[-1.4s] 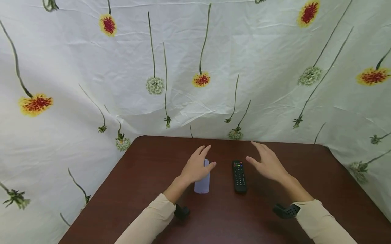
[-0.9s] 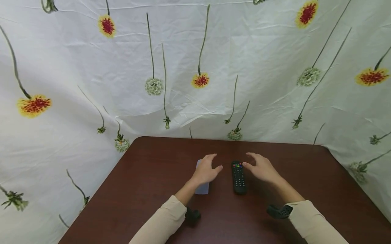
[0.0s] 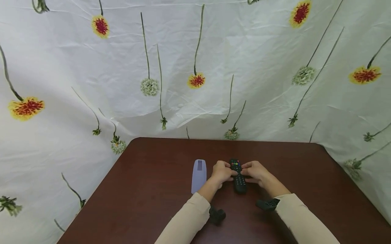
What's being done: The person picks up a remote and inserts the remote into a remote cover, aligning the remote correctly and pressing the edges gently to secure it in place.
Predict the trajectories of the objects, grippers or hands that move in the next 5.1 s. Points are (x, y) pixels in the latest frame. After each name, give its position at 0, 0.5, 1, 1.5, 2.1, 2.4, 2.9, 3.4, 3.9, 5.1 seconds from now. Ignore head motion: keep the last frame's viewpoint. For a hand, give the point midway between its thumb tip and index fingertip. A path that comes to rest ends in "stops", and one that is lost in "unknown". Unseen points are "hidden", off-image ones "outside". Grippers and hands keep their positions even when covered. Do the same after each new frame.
black remote control: (238, 176) (238, 173) (237, 171) (233, 166) (229, 161) (228, 156) (224, 151) stops
left hand: (227, 169) (227, 166) (225, 163) (222, 159) (218, 155) (216, 151) (213, 146) (210, 146) stops
right hand: (233, 169) (234, 168) (233, 165) (229, 160) (224, 154) (223, 149) (221, 145) (216, 146) (217, 147) (219, 148)

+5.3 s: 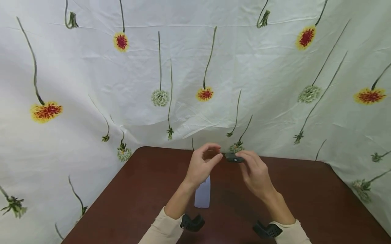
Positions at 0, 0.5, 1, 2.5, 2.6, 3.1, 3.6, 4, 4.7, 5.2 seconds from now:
black remote control: (233, 157) (230, 160) (229, 162) (229, 157) (229, 156) (226, 155) (219, 153) (219, 151) (213, 153) (212, 156)
left hand: (215, 153) (218, 159) (217, 160) (217, 157) (217, 157) (214, 158) (207, 155) (202, 155) (193, 161) (195, 167)
right hand: (229, 157) (227, 160) (224, 163) (227, 155) (226, 156) (219, 157) (212, 154) (212, 153) (206, 154) (205, 157)

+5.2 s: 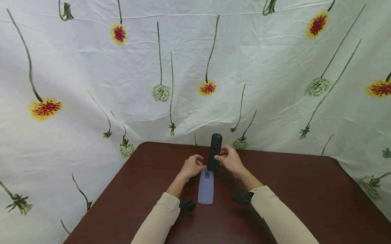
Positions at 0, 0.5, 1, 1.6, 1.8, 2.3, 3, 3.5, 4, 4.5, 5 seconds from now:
black remote control: (214, 152) (213, 157) (214, 160) (214, 162) (213, 163) (210, 164) (209, 163) (211, 158) (215, 154) (220, 149) (228, 145)
translucent lavender remote cover: (206, 186) (206, 186) (206, 185) (206, 186) (206, 186) (206, 187) (206, 188) (207, 184) (211, 181) (215, 177) (222, 175)
left hand: (197, 163) (197, 166) (196, 166) (196, 165) (196, 165) (196, 166) (196, 166) (196, 162) (199, 159) (205, 155) (211, 150)
right hand: (208, 154) (206, 157) (206, 160) (207, 162) (205, 162) (202, 165) (201, 164) (203, 158) (207, 154) (213, 149) (220, 144)

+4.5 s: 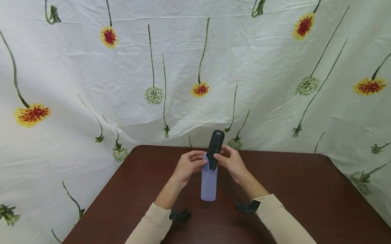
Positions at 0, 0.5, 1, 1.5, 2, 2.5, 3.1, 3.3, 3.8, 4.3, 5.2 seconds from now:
black remote control: (214, 150) (222, 146) (227, 141) (221, 135) (224, 136) (225, 137) (222, 134) (222, 135) (224, 136) (225, 138) (228, 140)
translucent lavender remote cover: (209, 179) (215, 176) (218, 173) (217, 170) (215, 173) (216, 173) (221, 171) (224, 170) (221, 170) stops
left hand: (199, 157) (205, 152) (209, 148) (205, 144) (207, 144) (207, 145) (206, 144) (206, 144) (207, 145) (208, 147) (209, 148)
right hand: (207, 150) (214, 145) (220, 143) (218, 152) (215, 159) (216, 160) (221, 153) (224, 149) (220, 153) (221, 149) (220, 149)

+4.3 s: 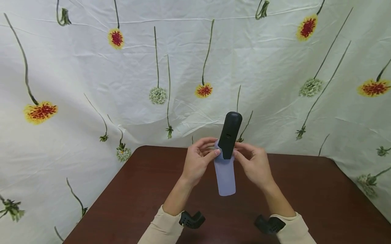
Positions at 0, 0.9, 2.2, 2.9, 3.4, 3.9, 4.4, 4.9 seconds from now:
right hand: (224, 148) (223, 148) (223, 156) (228, 149) (222, 147) (223, 146) (223, 144) (221, 150)

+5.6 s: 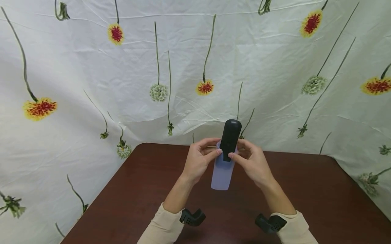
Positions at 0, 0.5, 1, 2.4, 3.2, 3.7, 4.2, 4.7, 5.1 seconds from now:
black remote control: (229, 144) (228, 149) (229, 155) (225, 159) (221, 153) (221, 152) (221, 151) (218, 147) (219, 148)
translucent lavender remote cover: (224, 167) (223, 163) (224, 150) (225, 138) (221, 131) (223, 131) (224, 129) (218, 126) (221, 126)
left hand: (213, 145) (214, 149) (214, 151) (214, 148) (210, 142) (211, 142) (210, 141) stops
right hand: (222, 147) (222, 152) (224, 153) (223, 157) (221, 146) (218, 147) (217, 148) (209, 157) (210, 156)

